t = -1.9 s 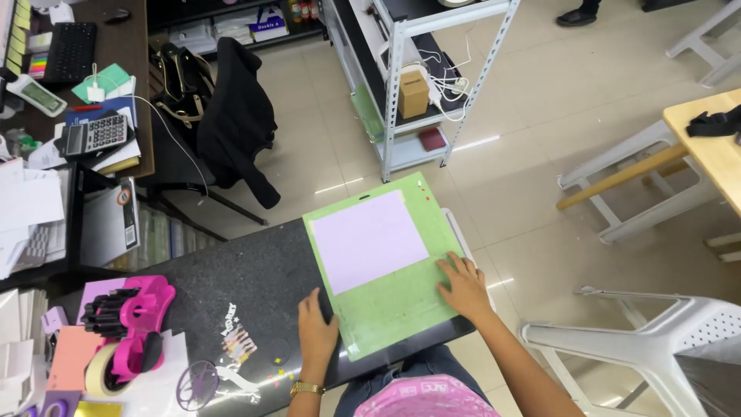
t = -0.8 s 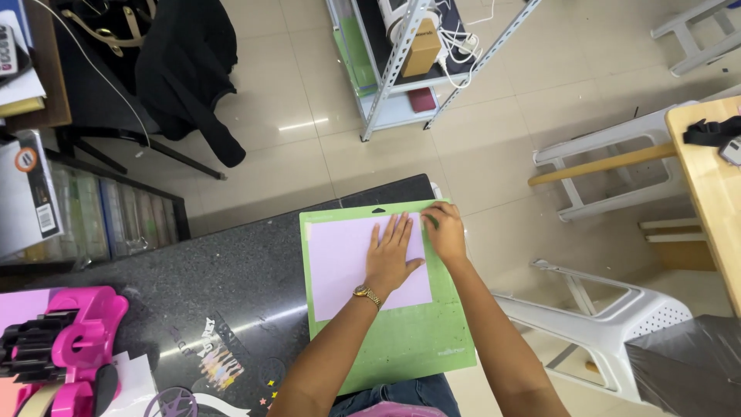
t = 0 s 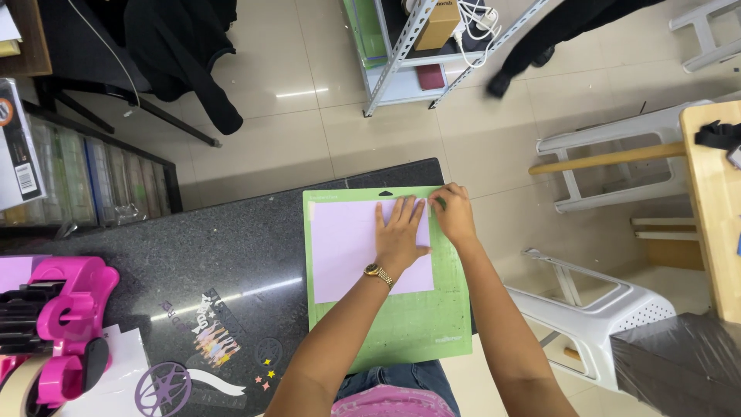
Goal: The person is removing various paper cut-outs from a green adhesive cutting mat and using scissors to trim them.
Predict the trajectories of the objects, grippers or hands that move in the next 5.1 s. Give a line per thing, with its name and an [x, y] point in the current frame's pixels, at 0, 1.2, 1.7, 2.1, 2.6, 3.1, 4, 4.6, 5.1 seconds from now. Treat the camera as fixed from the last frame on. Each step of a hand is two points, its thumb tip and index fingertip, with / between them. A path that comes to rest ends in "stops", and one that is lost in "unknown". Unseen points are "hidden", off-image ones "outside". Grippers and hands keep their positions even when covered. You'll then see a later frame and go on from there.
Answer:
masking tape strip: [430, 207] [425, 208] [430, 222] [441, 233] [443, 217] [444, 199] [498, 241] [568, 346] outside
left hand: [429, 252]/[422, 201] [427, 252]/[421, 202] [427, 251]/[420, 201] [430, 252]/[422, 202] [426, 217]/[420, 195] [426, 208]/[417, 188] [467, 225]/[460, 220] [485, 275]/[490, 270] [519, 305]/[519, 301]
right hand: [431, 202]/[432, 201] [434, 204]/[434, 205] [441, 222]/[439, 222] [449, 226]/[449, 224] [429, 208]/[437, 203] [432, 197]/[434, 186] [462, 216]/[468, 197] [488, 256]/[496, 235] [519, 283]/[534, 287]

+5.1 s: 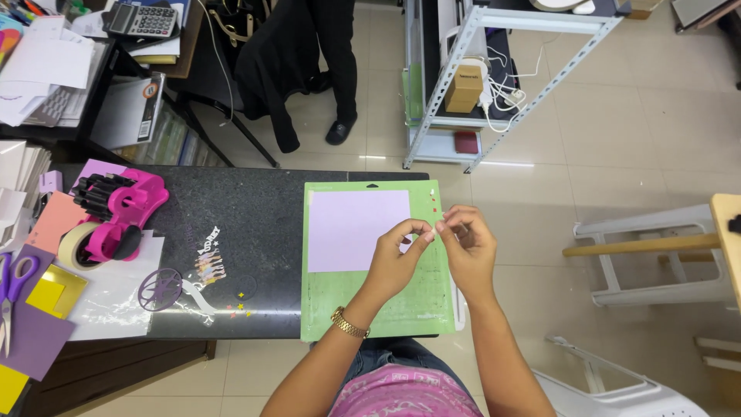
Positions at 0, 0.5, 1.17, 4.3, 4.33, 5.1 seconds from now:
masking tape strip: [434, 232] [461, 252] [464, 246] [427, 151] [428, 151] [420, 159]
left hand: [432, 234]/[433, 233] [442, 244]/[444, 246] [445, 244]/[444, 247] [300, 375]/[301, 373] [302, 374]/[303, 372] [312, 246]/[308, 220]
right hand: [439, 222]/[448, 224] [449, 244]/[447, 241] [453, 241]/[450, 241] [425, 170]/[428, 171] [426, 170]/[430, 171] [408, 251]/[418, 232]

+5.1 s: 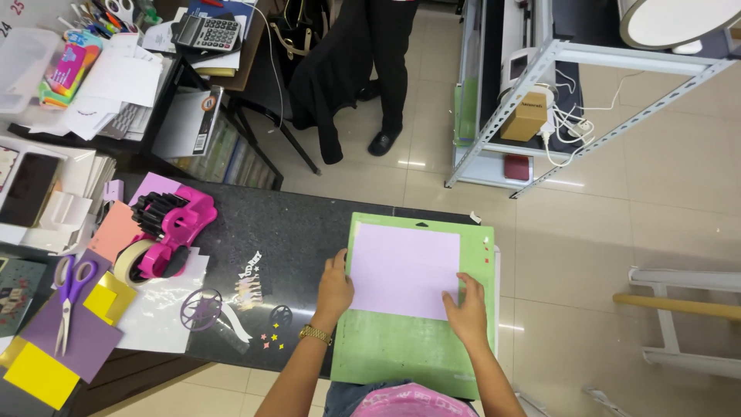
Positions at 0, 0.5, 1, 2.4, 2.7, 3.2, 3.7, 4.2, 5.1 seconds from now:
green cutting mat: [417, 303] [412, 296] [422, 299] [433, 307] [434, 308] [432, 307] [423, 300] [411, 293] [403, 286]
lilac cardstock sheet: [405, 271] [403, 265] [417, 272] [433, 275] [436, 274] [435, 272] [414, 268] [395, 265] [387, 263]
masking tape strip: [357, 229] [357, 229] [357, 229] hidden [393, 256] [393, 261] [397, 263] [520, 226] [481, 223]
left hand: [346, 280]/[344, 252] [345, 277]/[354, 263] [359, 299]/[372, 255] [390, 257]/[389, 255] [392, 260]/[392, 257] [391, 259]/[393, 255] [387, 245]/[379, 242] [353, 259]/[347, 243] [339, 262]/[336, 254]
right hand: [445, 296]/[458, 276] [450, 282]/[461, 268] [378, 251]/[380, 234] [391, 254]/[392, 256] [396, 259]/[396, 263] [397, 265]/[398, 269] [408, 268]/[406, 272] [511, 227]/[538, 224] [480, 219]/[488, 223]

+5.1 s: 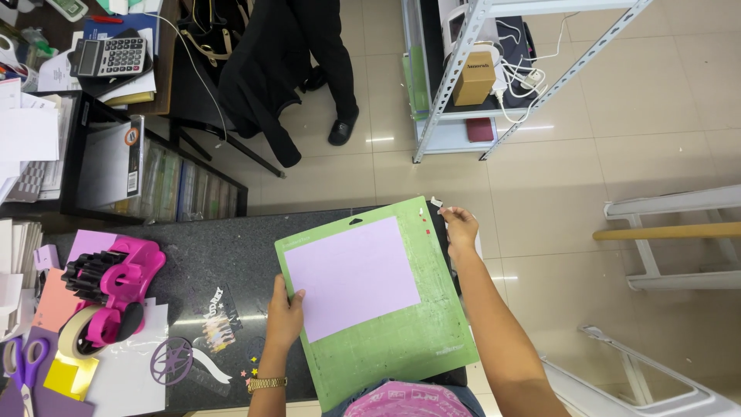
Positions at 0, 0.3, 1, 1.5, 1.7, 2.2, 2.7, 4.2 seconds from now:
green cutting mat: [373, 299] [377, 301] [377, 305] [388, 311] [388, 322] [382, 335] [367, 337] [323, 324]
lilac cardstock sheet: [352, 278] [354, 280] [355, 284] [368, 288] [366, 300] [362, 310] [352, 327] [371, 304]
left hand: [300, 290]/[297, 282] [303, 292]/[299, 280] [295, 301]/[306, 292] [312, 301]/[320, 299] [317, 321]/[323, 314] [310, 332]/[316, 325] [292, 323]/[297, 316] outside
right hand: [441, 208]/[450, 211] [440, 210]/[453, 210] [405, 293]/[416, 271] [328, 349]/[339, 305] [317, 346]/[333, 307] [320, 354]/[329, 348] [325, 355]/[326, 365] [376, 303]/[383, 306]

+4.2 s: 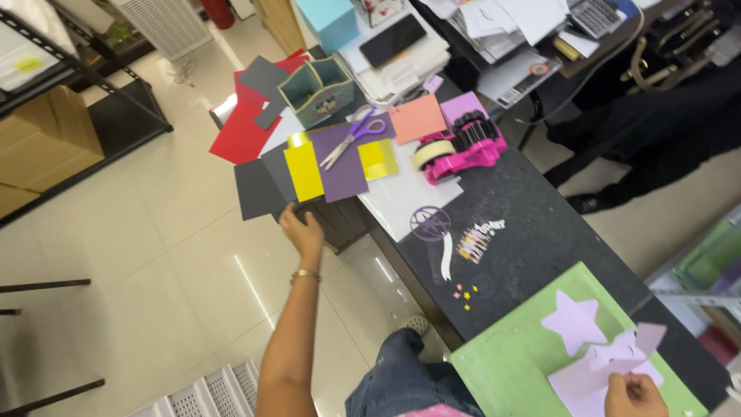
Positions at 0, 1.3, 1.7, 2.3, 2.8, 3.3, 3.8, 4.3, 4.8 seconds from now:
lilac cardstock sheet: [608, 373] hidden [609, 353] [590, 360] [600, 365] [608, 365] [612, 367] [609, 363] [603, 360]
dark grey cardstock sheet: [278, 183] [199, 126] [392, 41] [633, 62] [634, 97] [624, 100] [546, 207] [542, 212] [553, 212]
left hand: [311, 213]/[296, 202] [185, 181]/[173, 176] [388, 105]/[361, 84] [600, 113]/[591, 96] [568, 115]/[565, 109] [548, 123]/[551, 126] [512, 178]/[505, 171] [502, 190]/[509, 170] [544, 218]/[549, 195]

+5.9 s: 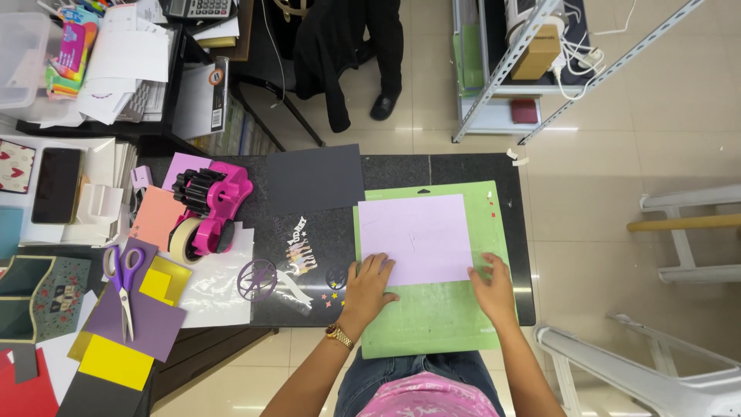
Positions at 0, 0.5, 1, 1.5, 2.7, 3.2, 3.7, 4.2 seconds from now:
lilac cardstock sheet: [415, 240] [417, 240] [418, 238] [419, 231] [369, 233] [166, 416] outside outside
purple-handled scissors: [123, 287] [123, 287] [123, 287] [123, 287] [123, 287] [123, 287] [123, 287] [137, 291]
left hand: [394, 299]/[392, 263] [400, 298]/[393, 244] [397, 300]/[399, 244] [397, 301]/[400, 235] [350, 289]/[341, 272] outside outside outside
right hand: [469, 271]/[482, 256] [473, 255]/[476, 249] [462, 243]/[462, 237] [467, 240]/[464, 232] [406, 311]/[407, 294] [334, 325]/[331, 324] [229, 320]/[217, 317] [141, 266]/[118, 270]

